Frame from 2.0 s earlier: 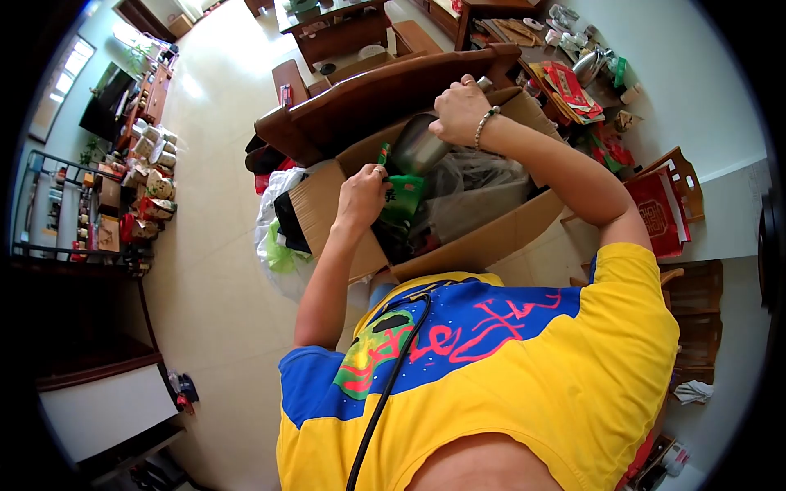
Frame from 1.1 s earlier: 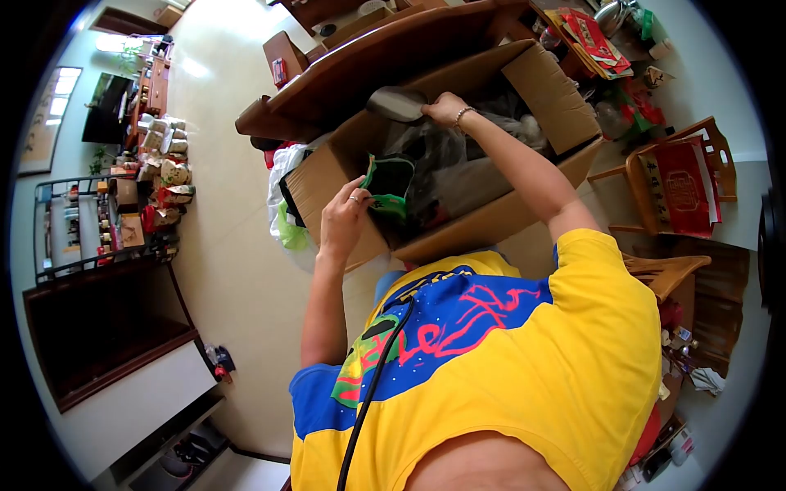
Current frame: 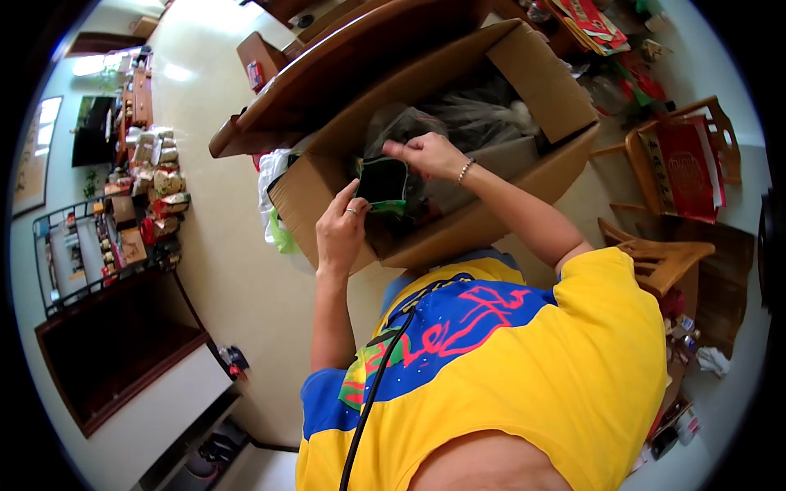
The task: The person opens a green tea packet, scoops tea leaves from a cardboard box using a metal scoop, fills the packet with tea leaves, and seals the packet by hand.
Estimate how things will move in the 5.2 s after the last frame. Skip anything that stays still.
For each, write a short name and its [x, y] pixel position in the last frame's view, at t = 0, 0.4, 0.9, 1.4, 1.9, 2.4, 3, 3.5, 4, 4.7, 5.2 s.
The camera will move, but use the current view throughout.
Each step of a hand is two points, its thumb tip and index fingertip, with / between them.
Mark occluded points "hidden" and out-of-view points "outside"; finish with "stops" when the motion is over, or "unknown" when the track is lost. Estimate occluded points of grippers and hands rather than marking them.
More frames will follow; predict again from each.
green tea packet: [383, 188] [429, 209] [559, 379] [594, 452] [614, 442] [614, 437] [614, 461] [607, 439] [607, 439] hidden hidden
clear plastic bag of tea leaves: [400, 130] [400, 130] [400, 130] [400, 130] [400, 130] [400, 130] [400, 130] [400, 130] [400, 130] [404, 147] [381, 146]
left hand: [364, 207]/[361, 204] [397, 244]/[399, 241] [540, 411]/[545, 419] [594, 469]/[599, 473] [618, 455]/[624, 455] [619, 452]/[626, 455] [617, 457]/[624, 460] [537, 322]/[543, 307] [390, 227]/[390, 216] [387, 169]/[377, 171] [327, 148]/[327, 143]
right hand: [396, 148]/[410, 167] [463, 208]/[458, 197] [594, 393]/[594, 385] [618, 456]/[616, 457] [635, 448]/[634, 445] [636, 442]/[634, 438] [635, 470]/[639, 467] [551, 347]/[559, 339] [418, 230]/[429, 224] [416, 164]/[410, 157] [422, 160]/[422, 163]

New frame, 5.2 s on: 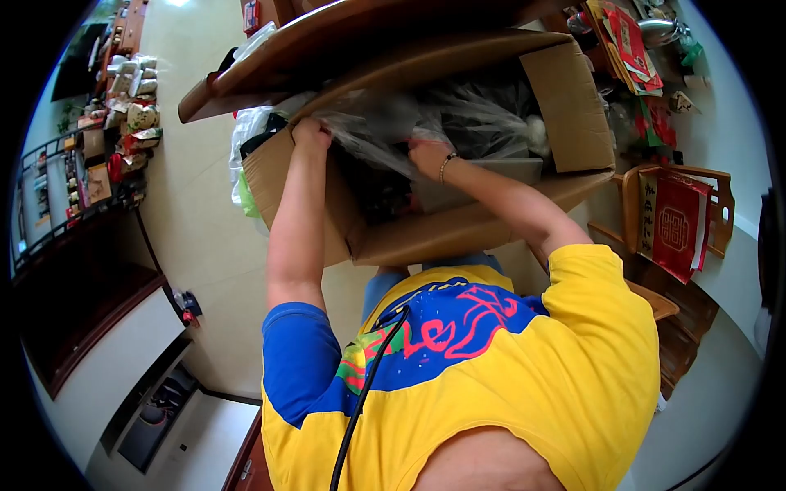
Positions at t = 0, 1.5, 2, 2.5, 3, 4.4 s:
metal scoop: hidden [400, 134] [395, 133] [395, 134] [390, 139] [389, 150]
clear plastic bag of tea leaves: [375, 129] [381, 139] [378, 141] [385, 138] [389, 137] [391, 141]
left hand: [313, 118]/[314, 111] [371, 177]/[369, 162] [388, 205]/[385, 201] [349, 144]/[340, 136] [344, 145]/[339, 139] [349, 173]/[352, 141]
right hand: [418, 157]/[417, 159] [422, 97]/[430, 102] [403, 130]/[404, 126] [420, 133]/[421, 130] [422, 133]/[424, 128] [405, 154]/[428, 145]

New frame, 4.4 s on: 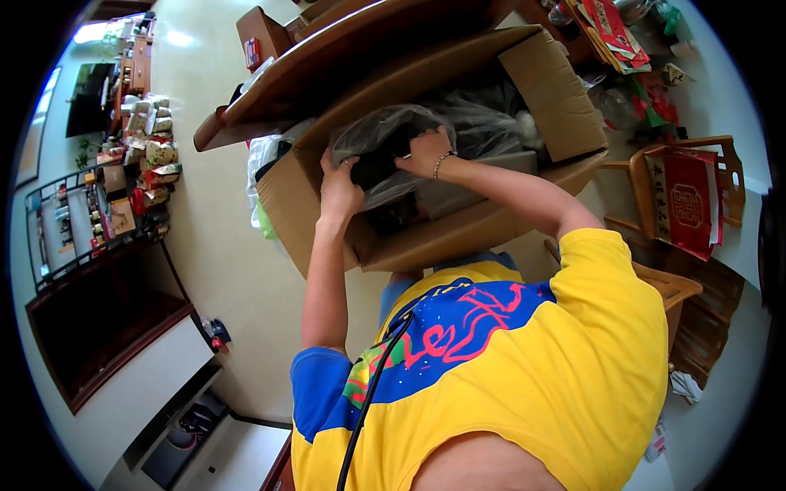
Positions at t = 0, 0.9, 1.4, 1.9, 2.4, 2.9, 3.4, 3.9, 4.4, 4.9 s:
metal scoop: [382, 160] [409, 153] [416, 165] [414, 185] [464, 270] [532, 387] [551, 456] outside outside outside
clear plastic bag of tea leaves: [386, 152] [409, 163] [409, 163] [409, 163] [409, 163] [409, 163] [409, 163] hidden hidden hidden
left hand: [348, 184]/[348, 155] [381, 183]/[367, 142] [367, 163]/[367, 138] [395, 198]/[394, 148] [427, 263]/[466, 227] [503, 367]/[555, 363] [544, 442]/[572, 447] [561, 480]/outside [584, 484]/outside [584, 480]/[578, 488]
right hand: [399, 163]/[422, 152] [448, 145]/[462, 144] [455, 169]/[471, 169] [455, 182]/[471, 183] [484, 267]/[492, 267] [523, 382]/[527, 371] [522, 453]/[530, 449] [535, 487]/[541, 489] outside outside

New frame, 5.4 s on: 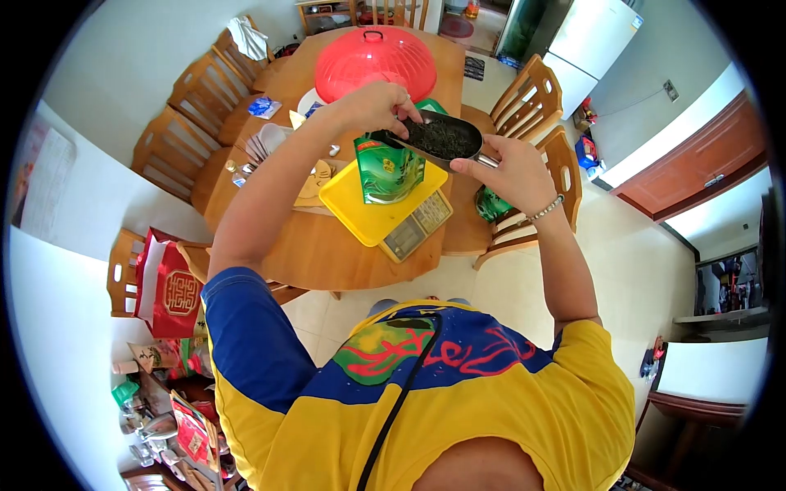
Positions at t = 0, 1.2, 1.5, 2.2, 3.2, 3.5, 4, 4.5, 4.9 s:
metal scoop: [440, 135] [441, 133] [442, 133] [444, 131] [445, 138] [455, 138] [461, 141] [466, 136] [462, 132]
left hand: [402, 138]/[416, 121] [405, 136]/[421, 123] [399, 132]/[411, 121] [410, 136]/[424, 124] [417, 143]/[429, 129] [415, 135]/[426, 124] [399, 125]/[410, 112] [439, 136]/[456, 125] [425, 131]/[440, 121]
right hand: [454, 167]/[482, 157] [453, 164]/[488, 155] [455, 164]/[490, 155] [456, 160]/[488, 150] [454, 165]/[487, 156] [464, 169]/[492, 150] [471, 169]/[498, 150] [461, 163]/[497, 148] [462, 157]/[496, 148]

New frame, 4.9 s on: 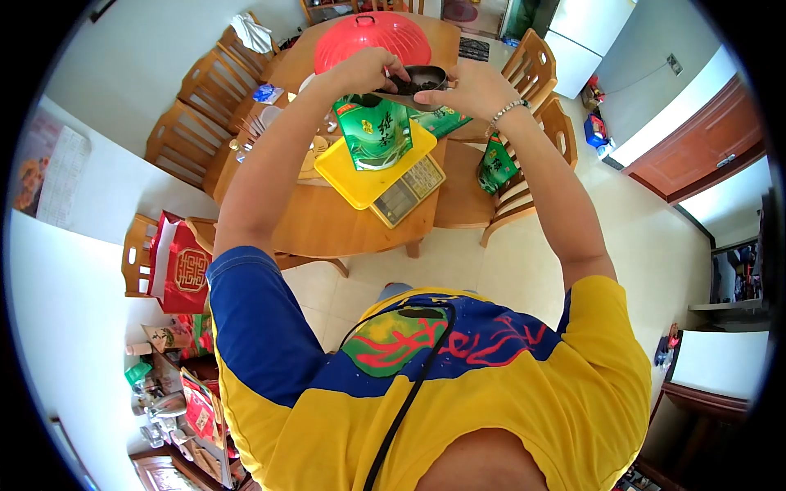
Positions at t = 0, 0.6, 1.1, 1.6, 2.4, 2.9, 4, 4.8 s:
left hand: [391, 89]/[405, 79] [376, 83]/[388, 75] [367, 79]/[377, 74] [407, 83]/[422, 73] [382, 84]/[393, 77] [365, 82]/[375, 74] [391, 84]/[403, 80] [367, 85]/[372, 78]

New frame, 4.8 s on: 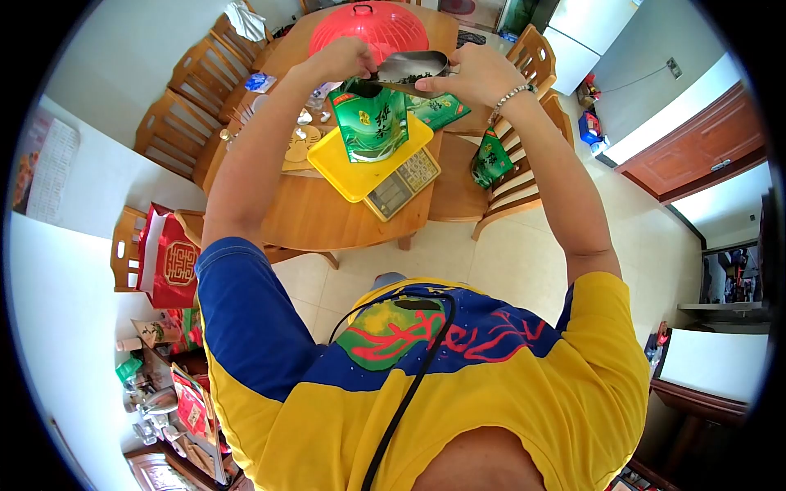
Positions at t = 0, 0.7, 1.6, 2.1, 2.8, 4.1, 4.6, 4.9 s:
metal scoop: [410, 71] [422, 77] [334, 96] [326, 304] [383, 488] [393, 464] hidden hidden
clear plastic bag of tea leaves: hidden hidden hidden [387, 481] [387, 481] [394, 466] [385, 467] [385, 467]
left hand: [366, 75]/[371, 68] [364, 57]/[368, 55] [305, 85]/[301, 82] [286, 319]/[284, 313] outside [419, 457]/[415, 457] [358, 448]/[353, 448] [362, 302]/[356, 299]
right hand: [418, 90]/[462, 78] [438, 96]/[467, 95] [367, 120]/[378, 92] [378, 278]/[356, 261] [367, 474]/[362, 475] [389, 454]/[389, 449] [378, 428]/[377, 424] [395, 273]/[396, 271]

